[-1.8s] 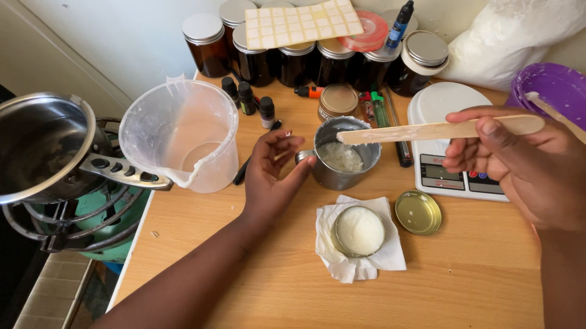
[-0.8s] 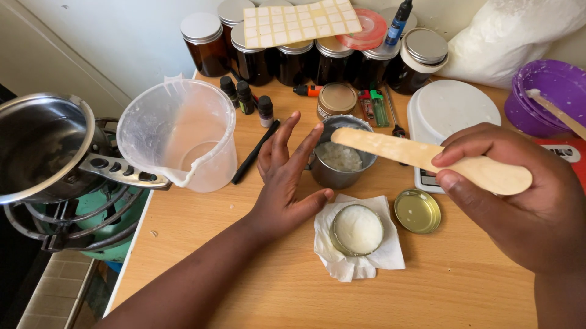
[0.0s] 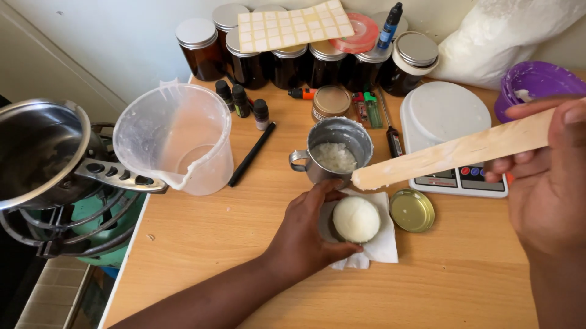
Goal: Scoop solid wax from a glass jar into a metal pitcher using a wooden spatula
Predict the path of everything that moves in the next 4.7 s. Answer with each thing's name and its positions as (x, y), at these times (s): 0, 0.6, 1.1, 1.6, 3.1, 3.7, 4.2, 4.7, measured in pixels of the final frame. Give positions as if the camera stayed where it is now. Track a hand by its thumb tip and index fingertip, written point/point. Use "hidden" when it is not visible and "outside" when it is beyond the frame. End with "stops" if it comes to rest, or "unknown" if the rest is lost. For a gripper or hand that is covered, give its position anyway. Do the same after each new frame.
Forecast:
wooden spatula: (476, 147) (463, 186) (465, 190) (443, 193) (440, 194) (460, 182) (472, 197) (446, 179)
left hand: (361, 254)/(341, 183) (362, 260)/(354, 190) (359, 234)/(337, 194) (357, 228)/(331, 196) (350, 223)/(337, 189) (358, 263)/(350, 185) (360, 256)/(350, 185) (357, 256)/(348, 186)
right hand: (573, 110)/(513, 119) (533, 165)/(491, 165) (526, 156)/(508, 156) (495, 157)/(482, 161) (499, 160)/(483, 163) (518, 154)/(507, 150) (528, 193)/(516, 182) (501, 155)/(495, 156)

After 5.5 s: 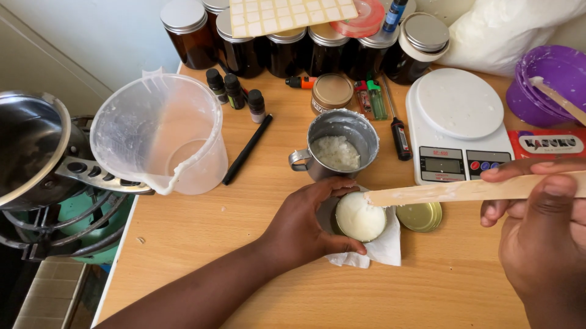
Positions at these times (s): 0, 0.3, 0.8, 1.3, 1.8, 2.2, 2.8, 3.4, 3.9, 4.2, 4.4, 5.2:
wooden spatula: (485, 189) (479, 183) (463, 173) (431, 175) (484, 197) (479, 182) (425, 182) (483, 186) (437, 181) (469, 181) (495, 190) (473, 181)
right hand: (566, 181)/(538, 171) (550, 168)/(533, 163) (530, 150)/(520, 152) (490, 147)/(480, 152) (559, 194)/(534, 185) (541, 162)/(524, 164) (476, 150)/(465, 155) (543, 163)/(526, 167) (490, 151)/(481, 156) (533, 155)/(519, 156) (570, 178)/(541, 176) (525, 155)/(523, 157)

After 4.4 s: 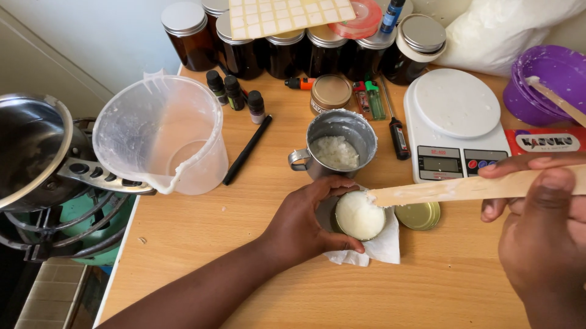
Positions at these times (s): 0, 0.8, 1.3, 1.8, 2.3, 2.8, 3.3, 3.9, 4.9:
wooden spatula: (490, 187) (469, 178) (445, 180) (487, 194) (463, 178) (473, 179) (465, 178) (466, 175) (457, 175)
right hand: (562, 174)/(535, 173) (519, 153)/(518, 154) (501, 151)/(492, 155) (538, 181)/(523, 179) (510, 158)/(508, 156) (536, 153)/(522, 153) (531, 158)/(527, 158) (528, 153)/(518, 149) (499, 161)/(479, 156)

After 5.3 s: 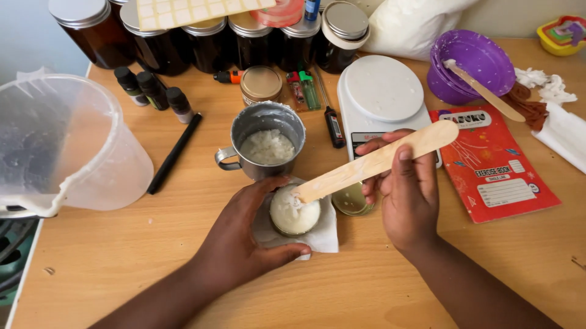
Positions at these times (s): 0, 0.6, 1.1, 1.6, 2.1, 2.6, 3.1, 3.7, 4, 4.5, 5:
wooden spatula: (378, 162) (379, 154) (380, 157) (378, 156) (389, 175) (373, 154) (381, 158) (389, 166) (372, 161) (406, 177) (386, 165)
small glass jar of white wax: (295, 211) (299, 204) (296, 204) (294, 200) stops
left hand: (306, 254)/(286, 180) (315, 240)/(279, 180) (310, 238)/(278, 180) (310, 235)/(281, 175) (306, 234)/(277, 173) (308, 232)/(270, 178) stops
right hand: (406, 151)/(388, 143) (399, 151)/(375, 145) (396, 159)/(367, 147) (416, 139)/(398, 131) (413, 170)/(443, 145) (401, 136)/(407, 133) (411, 139)/(416, 125) (412, 147)/(428, 143) (401, 141)/(407, 134) (430, 164)/(444, 144) (410, 146)/(422, 144)

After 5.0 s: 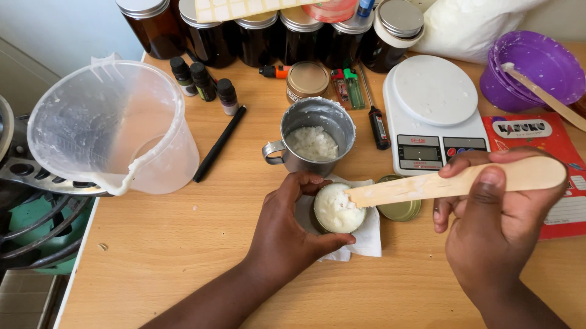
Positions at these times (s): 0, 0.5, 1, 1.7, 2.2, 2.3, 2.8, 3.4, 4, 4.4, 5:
wooden spatula: (456, 184) (404, 180) (486, 207) (433, 180) (482, 186) (498, 202) (474, 189) (448, 173) (485, 194) (446, 182) (494, 199)
left hand: (354, 245)/(320, 183) (352, 245)/(322, 183) (339, 242)/(328, 182) (352, 252)/(328, 187) (351, 250)/(329, 185) (351, 253)/(332, 182) (348, 252)/(330, 183) (346, 247)/(331, 177) (346, 249)/(333, 182) (345, 247)/(334, 181) (349, 255)/(335, 179)
right hand: (489, 166)/(505, 165) (440, 159)/(440, 157) (525, 195)/(534, 172) (468, 161)/(471, 156) (525, 165)/(532, 150) (542, 189)/(546, 165) (506, 168)/(525, 170) (497, 155)/(492, 149) (519, 178)/(530, 175) (476, 163)/(487, 157) (535, 185)/(542, 165)

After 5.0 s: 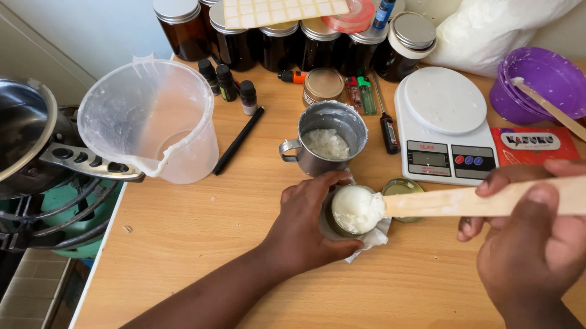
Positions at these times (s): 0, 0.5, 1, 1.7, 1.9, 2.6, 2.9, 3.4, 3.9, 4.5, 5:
wooden spatula: (499, 200) (477, 196) (438, 183) (493, 213) (483, 228) (493, 220) (489, 215) (494, 213) (472, 193) (430, 183) (448, 178)
right hand: (538, 188)/(545, 169) (506, 181)/(520, 177) (475, 166)/(472, 161) (525, 213)/(530, 198) (500, 239)/(525, 222) (520, 222)/(533, 203) (530, 218)/(538, 189) (524, 203)/(529, 199) (496, 181)/(515, 177) (461, 163)/(461, 161) (484, 158)/(482, 152)

